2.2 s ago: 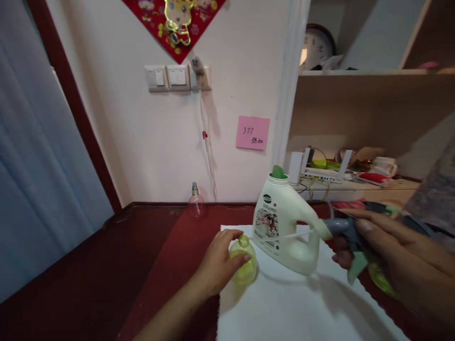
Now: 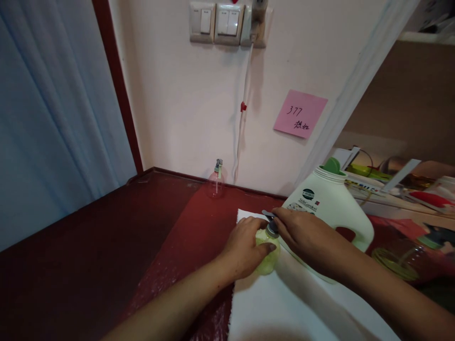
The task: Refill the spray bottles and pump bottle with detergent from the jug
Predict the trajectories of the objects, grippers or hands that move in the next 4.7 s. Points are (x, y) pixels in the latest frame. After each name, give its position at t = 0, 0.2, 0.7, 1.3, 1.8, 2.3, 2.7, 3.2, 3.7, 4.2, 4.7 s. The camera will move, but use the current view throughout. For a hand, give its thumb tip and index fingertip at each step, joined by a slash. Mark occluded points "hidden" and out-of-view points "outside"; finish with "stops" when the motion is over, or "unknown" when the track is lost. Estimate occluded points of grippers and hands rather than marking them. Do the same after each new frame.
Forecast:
left hand: (272, 246)/(271, 229) (273, 246)/(271, 229) (275, 246)/(272, 229) (284, 233)/(272, 228) (284, 239)/(282, 235) (291, 235)/(275, 230) (292, 237)/(275, 224) (289, 236)/(280, 235) (295, 236)/(279, 227) (292, 240)/(274, 224) (291, 240)/(278, 238)

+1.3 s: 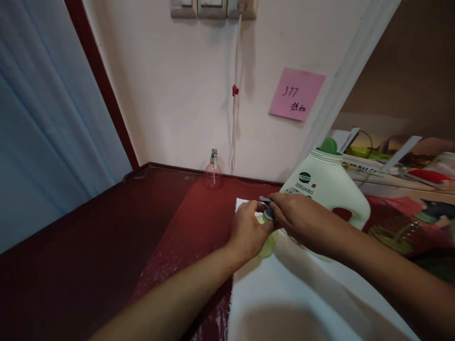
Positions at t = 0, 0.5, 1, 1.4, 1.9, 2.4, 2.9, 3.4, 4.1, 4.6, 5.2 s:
round yellow spray bottle: (267, 239) (262, 239) (266, 239) (264, 239) (262, 238) (263, 239) (264, 239) (262, 240) (263, 240) (262, 240) (310, 264)
grey and green trigger spray head: (269, 208) (268, 207) (267, 208) (266, 207) (266, 205) (265, 206) (266, 207) (265, 208) (266, 208) (268, 209) (322, 221)
left hand: (280, 218)/(268, 214) (279, 223)/(278, 219) (286, 219)/(270, 215) (287, 221)/(271, 210) (284, 220)/(275, 220) (289, 220)/(275, 212) (288, 223)/(269, 209) (286, 223)/(274, 223) (276, 217)/(273, 218) (274, 223)/(273, 212) (259, 205)/(259, 212)
right hand: (270, 205)/(274, 217) (270, 206)/(274, 218) (272, 206)/(273, 216) (272, 207)/(273, 214) (271, 210)/(273, 214) (272, 208)/(272, 214) (271, 207)/(273, 215) (270, 208)/(272, 214) (270, 207)/(272, 213) (270, 207)/(265, 207) (325, 217)/(310, 212)

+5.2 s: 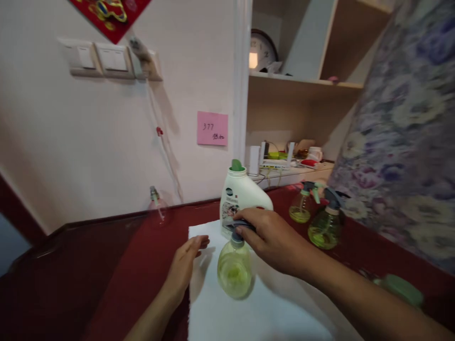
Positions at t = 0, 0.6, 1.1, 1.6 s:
round yellow spray bottle: (235, 271) (380, 233) (390, 231) (360, 238)
grey and green trigger spray head: (239, 230) (419, 190) (411, 202) (372, 211)
left hand: (201, 233)/(209, 237) (219, 245)/(216, 242) (212, 244)/(210, 241) (212, 243)/(208, 241)
right hand: (239, 226)/(232, 225) (425, 187)/(403, 184) (407, 197)/(410, 199) (365, 209)/(371, 209)

